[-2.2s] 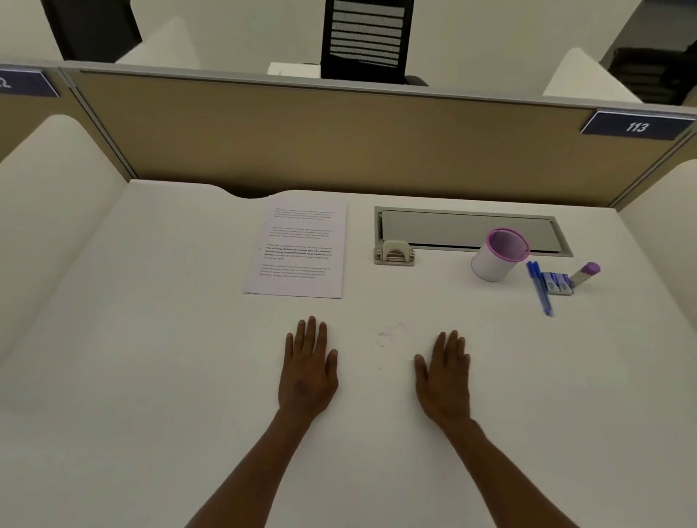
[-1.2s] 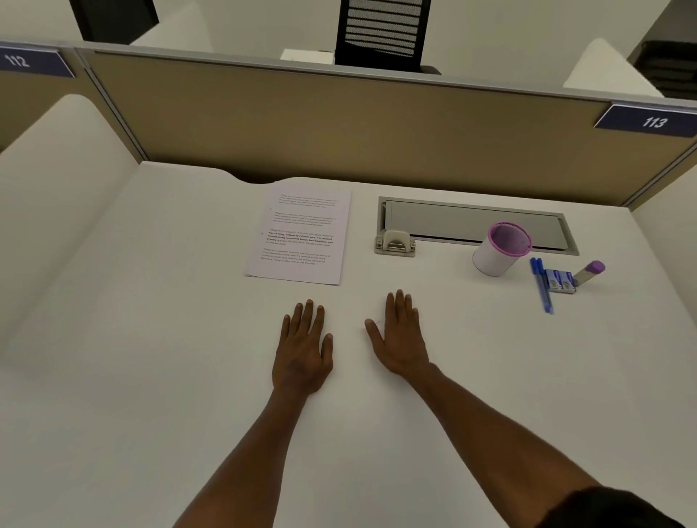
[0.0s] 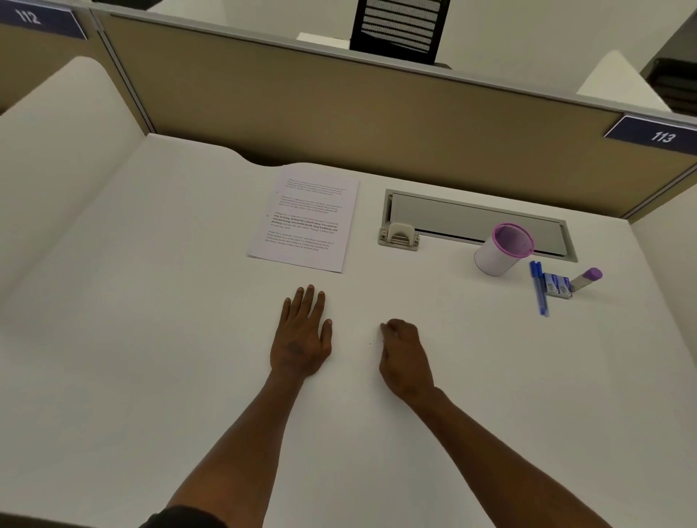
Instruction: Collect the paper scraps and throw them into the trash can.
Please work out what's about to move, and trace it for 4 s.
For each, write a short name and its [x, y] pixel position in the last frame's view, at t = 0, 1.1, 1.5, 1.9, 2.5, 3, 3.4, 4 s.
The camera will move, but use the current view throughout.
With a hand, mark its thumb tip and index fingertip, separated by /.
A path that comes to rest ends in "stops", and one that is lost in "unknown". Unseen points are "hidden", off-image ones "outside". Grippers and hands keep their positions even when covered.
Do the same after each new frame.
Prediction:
small paper scraps: [380, 335] [377, 342] [376, 344] [375, 340] [367, 339] [376, 337] [459, 279] [375, 345]
right hand: [390, 344]/[386, 324] [387, 347]/[376, 327] [369, 356]/[380, 342] [388, 350]/[380, 345] [386, 347]/[378, 350] [379, 337]/[377, 328] [463, 280]/[461, 275] [526, 228]/[522, 228]

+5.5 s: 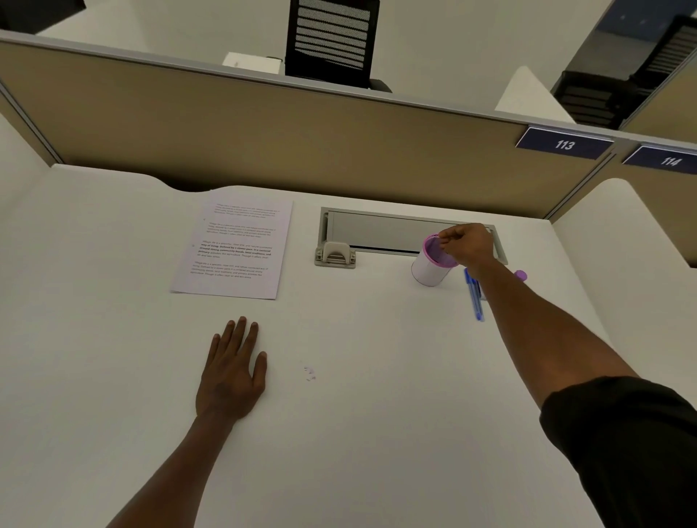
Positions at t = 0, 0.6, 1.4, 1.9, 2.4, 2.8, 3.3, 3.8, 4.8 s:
small paper scraps: [310, 373] [310, 373] [310, 373] [310, 373] [304, 377] [299, 380] [303, 383] [400, 296] [439, 253]
left hand: [259, 355]/[251, 324] [259, 355]/[250, 324] [260, 355]/[251, 323] [259, 355]/[250, 324] [259, 355]/[250, 323] [260, 355]/[250, 324] [259, 356]/[250, 326] [289, 347]/[284, 317] [291, 349]/[291, 319]
right hand: [444, 241]/[441, 239] [403, 274]/[394, 267] [320, 382]/[307, 360] [351, 381]/[339, 359] [314, 390]/[307, 384] [318, 380]/[314, 386] [311, 389]/[302, 383] [403, 299]/[404, 291] [444, 246]/[444, 242]

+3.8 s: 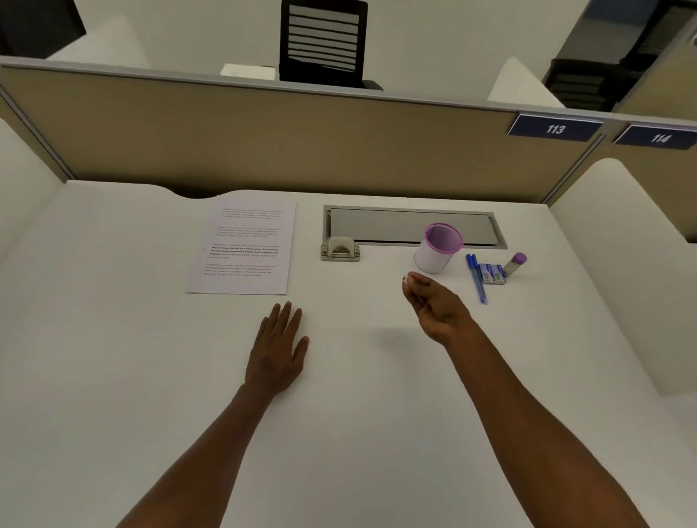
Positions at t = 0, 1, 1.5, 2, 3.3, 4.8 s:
small paper scraps: [405, 281] [440, 240] hidden hidden hidden [318, 372]
left hand: [302, 337]/[296, 310] [304, 339]/[302, 311] [304, 338]/[301, 311] [303, 338]/[300, 313] [274, 354]/[268, 326] [274, 354]/[268, 327]
right hand: [408, 284]/[409, 276] [444, 233]/[444, 229] [447, 225]/[446, 222] [380, 305]/[373, 300] [284, 410]/[303, 378] [325, 371]/[320, 365]

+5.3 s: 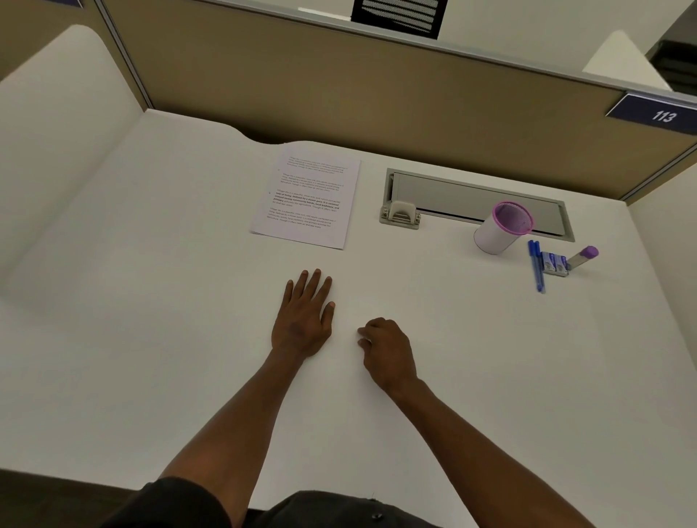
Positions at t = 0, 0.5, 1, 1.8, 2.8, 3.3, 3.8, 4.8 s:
small paper scraps: [359, 336] [361, 331] [363, 325] hidden hidden hidden hidden [415, 304]
left hand: [329, 303]/[325, 277] [329, 303]/[325, 276] [329, 303]/[326, 276] [357, 298]/[357, 273] [349, 292]/[355, 274] [323, 307]/[323, 286] stops
right hand: [364, 337]/[361, 330] [371, 338]/[358, 334] [364, 332]/[363, 323] [516, 212]/[519, 202] [502, 205]/[496, 205] [368, 332]/[369, 330] [366, 328]/[365, 332] [416, 302]/[415, 301]

